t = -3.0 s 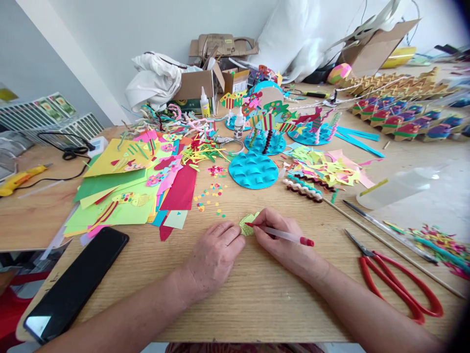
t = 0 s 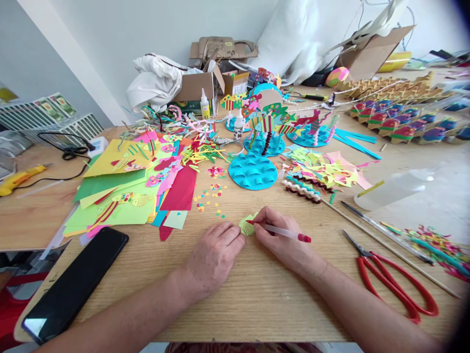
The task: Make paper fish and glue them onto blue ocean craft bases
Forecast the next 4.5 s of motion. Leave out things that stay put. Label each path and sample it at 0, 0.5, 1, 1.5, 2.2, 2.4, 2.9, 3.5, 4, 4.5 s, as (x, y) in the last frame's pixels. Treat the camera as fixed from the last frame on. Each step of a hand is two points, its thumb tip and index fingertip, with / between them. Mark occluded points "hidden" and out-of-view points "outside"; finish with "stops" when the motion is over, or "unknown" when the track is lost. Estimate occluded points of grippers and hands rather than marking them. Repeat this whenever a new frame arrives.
red pen with translucent barrel: (279, 230) (282, 229) (280, 230) (278, 228) (282, 218) stops

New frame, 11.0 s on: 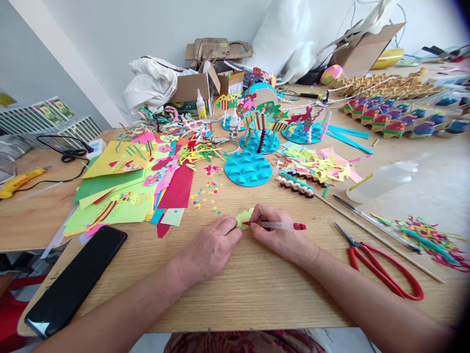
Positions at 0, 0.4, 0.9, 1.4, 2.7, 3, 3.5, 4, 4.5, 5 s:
red pen with translucent barrel: (274, 225) (282, 215) (277, 227) (275, 227) (277, 229) (279, 229) (281, 228) (280, 228) (285, 226) (283, 226)
right hand: (255, 225)/(256, 228) (261, 219)/(262, 220) (256, 224)/(256, 227) (255, 225)/(255, 228) (258, 226)/(258, 229) (260, 226)/(259, 230) stops

